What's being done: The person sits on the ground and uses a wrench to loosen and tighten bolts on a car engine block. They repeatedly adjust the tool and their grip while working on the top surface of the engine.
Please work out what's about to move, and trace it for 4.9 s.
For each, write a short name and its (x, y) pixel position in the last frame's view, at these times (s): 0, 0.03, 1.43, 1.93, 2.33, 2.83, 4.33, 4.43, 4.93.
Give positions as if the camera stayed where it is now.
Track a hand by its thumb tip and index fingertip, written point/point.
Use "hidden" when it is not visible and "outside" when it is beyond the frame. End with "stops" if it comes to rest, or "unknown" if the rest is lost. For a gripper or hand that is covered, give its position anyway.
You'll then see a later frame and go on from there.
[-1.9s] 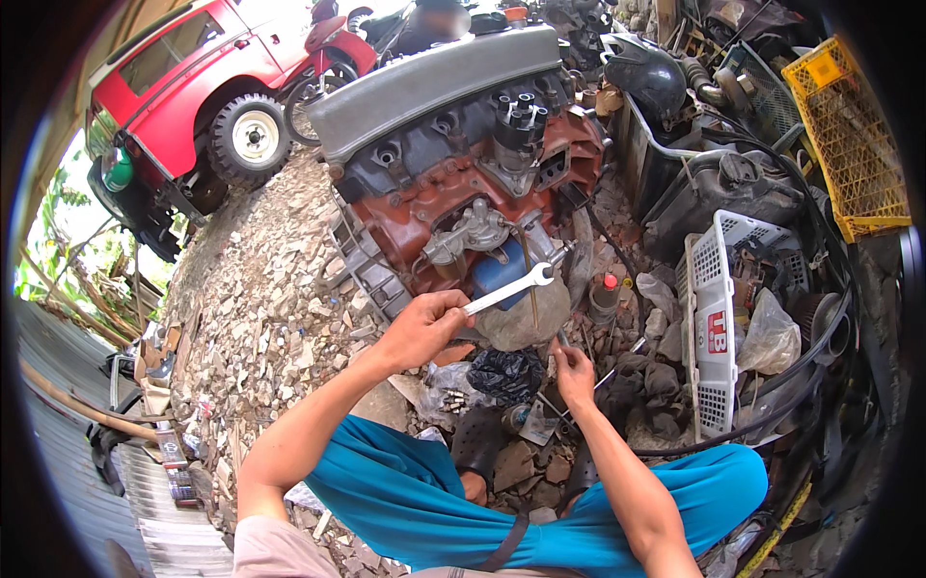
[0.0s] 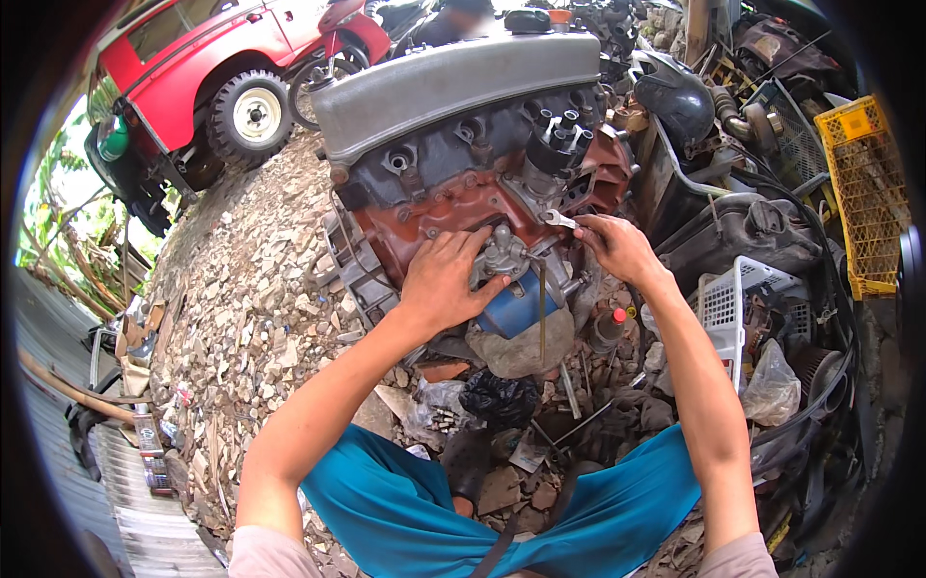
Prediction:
right hand: (578, 232)/(577, 221) (577, 232)/(576, 220) (585, 238)/(610, 244) (577, 219)/(600, 220) (569, 225)/(593, 229) (580, 220)/(604, 224) (577, 222)/(607, 223) (576, 221)/(605, 222) (571, 225)/(600, 228)

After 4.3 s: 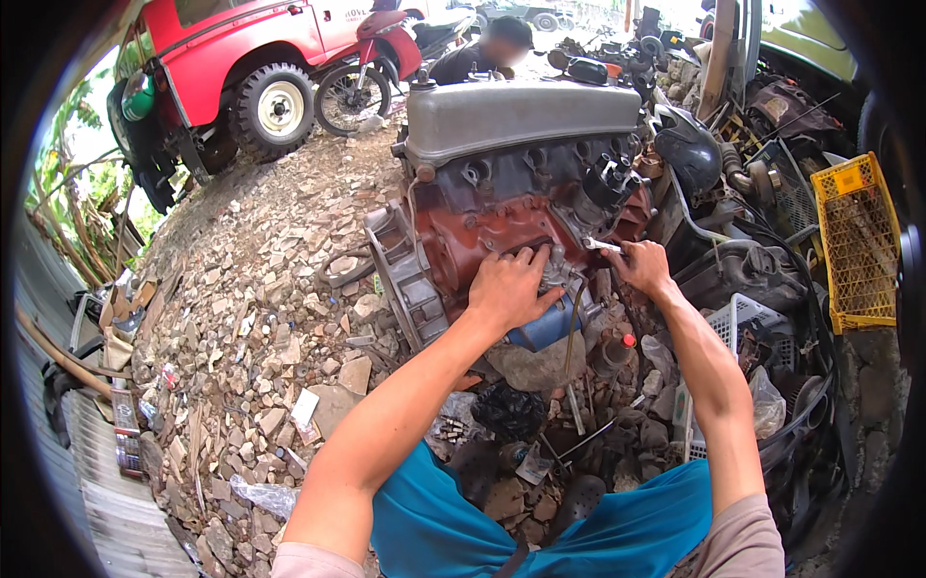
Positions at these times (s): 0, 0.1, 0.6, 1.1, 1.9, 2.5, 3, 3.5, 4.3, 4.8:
silver open-end wrench: (606, 247) (603, 245) (603, 249) (602, 257) (598, 255) (573, 243) (573, 237) (563, 215) (533, 227) (533, 220)
left hand: (558, 291)/(542, 244) (556, 290)/(540, 244) (556, 292)/(539, 244) (557, 291)/(540, 245) (608, 273)/(584, 266) (552, 242)/(534, 241) (553, 240)/(537, 243) (558, 228)/(547, 234) (526, 236)/(522, 228) (529, 231)/(517, 229)
right hand: (603, 253)/(626, 256) (601, 251)/(624, 255) (598, 254)/(619, 260) (598, 258)/(618, 276) (605, 275)/(599, 271) (583, 262)/(579, 253) (582, 250)/(584, 241) (564, 242)/(558, 224) (613, 270)/(609, 266) (608, 283)/(603, 275)

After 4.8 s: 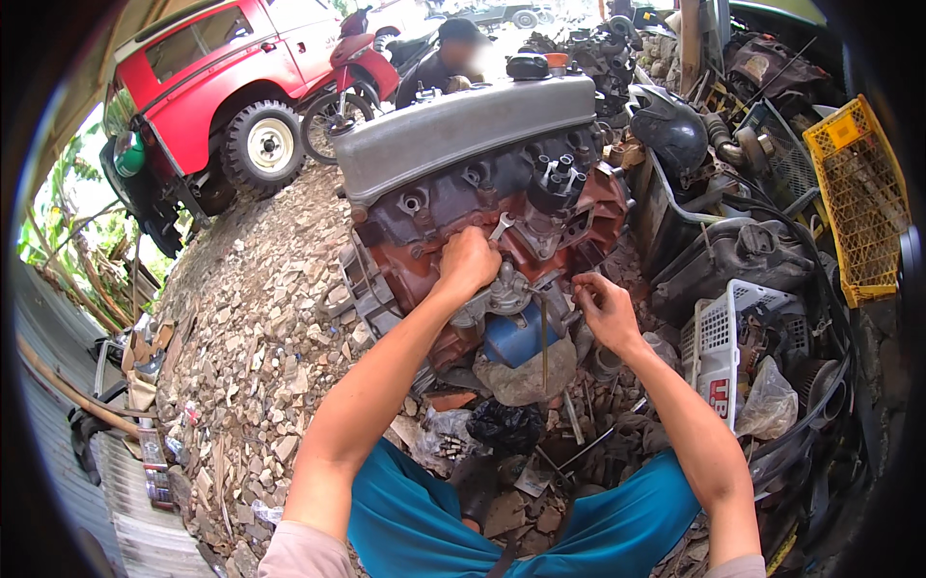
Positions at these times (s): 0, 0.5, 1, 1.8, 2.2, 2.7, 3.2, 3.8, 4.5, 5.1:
left hand: (493, 247)/(483, 246) (499, 235)/(504, 249) (495, 256)/(477, 257) (482, 254)/(476, 252) (486, 258)/(471, 256) (493, 255)/(474, 252) (487, 252)/(476, 240) (477, 245)/(472, 229) (498, 269)/(490, 258) (520, 267)/(512, 263)
right hand: (581, 290)/(577, 281) (573, 303)/(569, 291) (571, 311)/(567, 295) (576, 319)/(574, 300) (577, 326)/(574, 308) (571, 330)/(569, 312) (567, 335)/(565, 316) (587, 346)/(581, 326) (554, 302)/(555, 288) (544, 267)/(541, 262)

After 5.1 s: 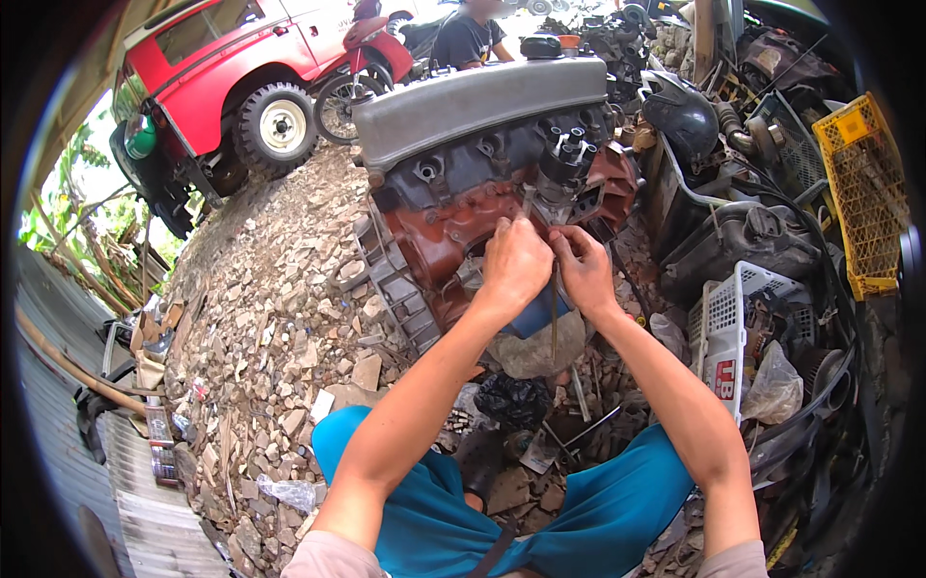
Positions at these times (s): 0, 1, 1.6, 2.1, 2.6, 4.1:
silver open-end wrench: (524, 211) (542, 214) (536, 212) (532, 209) (517, 210) (542, 224)
left hand: (531, 234)/(523, 232) (523, 220)/(516, 212) (537, 222)/(536, 220) (527, 213)/(527, 208) (536, 208)/(512, 198) (573, 280)/(549, 250)
right hand: (555, 235)/(552, 232) (556, 227)/(553, 215) (546, 219)/(544, 211) (534, 217)/(532, 210) (522, 215)/(521, 217) (555, 226)/(551, 213)

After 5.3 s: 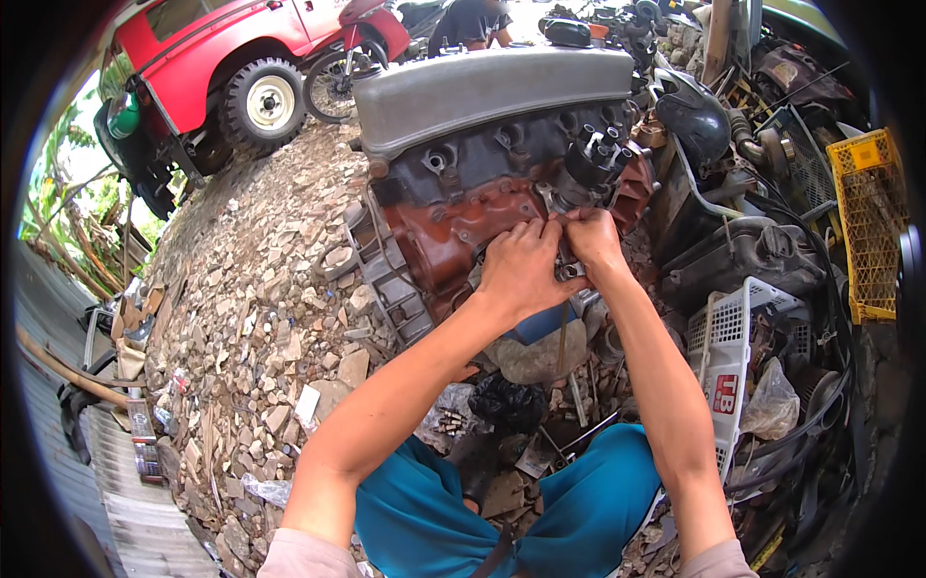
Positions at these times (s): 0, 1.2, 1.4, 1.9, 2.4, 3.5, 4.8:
silver open-end wrench: (554, 211) (532, 214) (549, 219) (561, 220) (561, 214) (549, 218) (563, 230)
left hand: (580, 278)/(552, 231) (523, 214)/(514, 213) (565, 252)/(555, 241) (581, 273)/(546, 234) (573, 286)/(540, 236) (564, 258)/(544, 242) (587, 280)/(572, 250)
right hand: (556, 215)/(558, 226) (556, 214)/(548, 223) (559, 224)/(546, 225) (573, 234)/(562, 227) (572, 224)/(566, 225) (557, 214)/(549, 218) (576, 235)/(563, 230)

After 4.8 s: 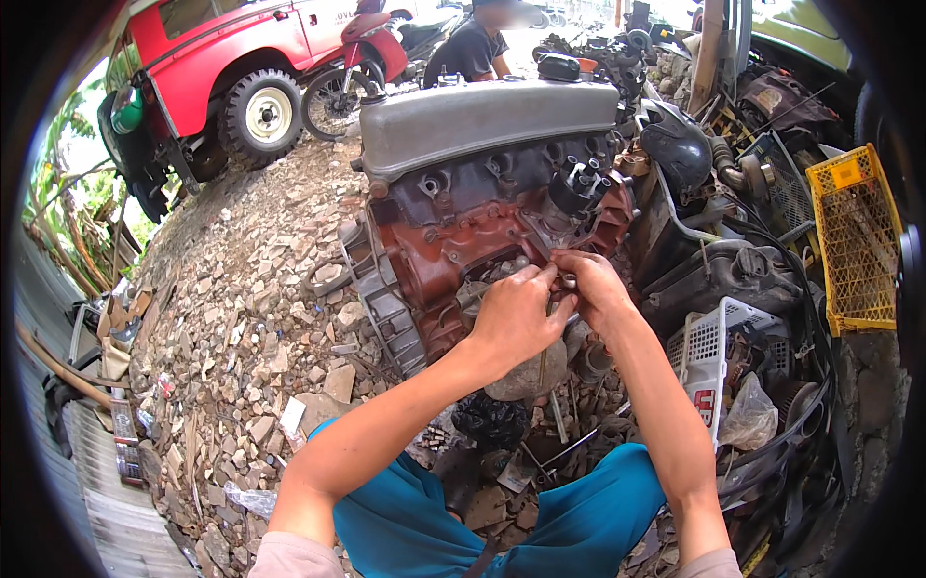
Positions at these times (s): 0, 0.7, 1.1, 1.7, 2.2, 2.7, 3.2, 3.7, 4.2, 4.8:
silver open-end wrench: (546, 253) (550, 243) (543, 243) (535, 254) (498, 226) (508, 221) (554, 279) (538, 247) (543, 235) (537, 230)
left hand: (567, 299)/(553, 271) (541, 272)/(522, 249) (546, 279)/(531, 244) (538, 280)/(530, 250) (477, 241)/(475, 225) (497, 230)/(489, 239) (571, 328)/(562, 291) (530, 262)/(513, 245) (540, 281)/(522, 255) (552, 297)/(531, 258)
right hand: (557, 258)/(546, 253) (566, 260)/(559, 248) (553, 255)/(537, 254) (543, 244)/(529, 253) (558, 239)/(548, 242) (570, 264)/(561, 268) (561, 266)/(549, 270) (546, 261)/(544, 254) (553, 243)/(554, 240) (545, 239)/(542, 243)

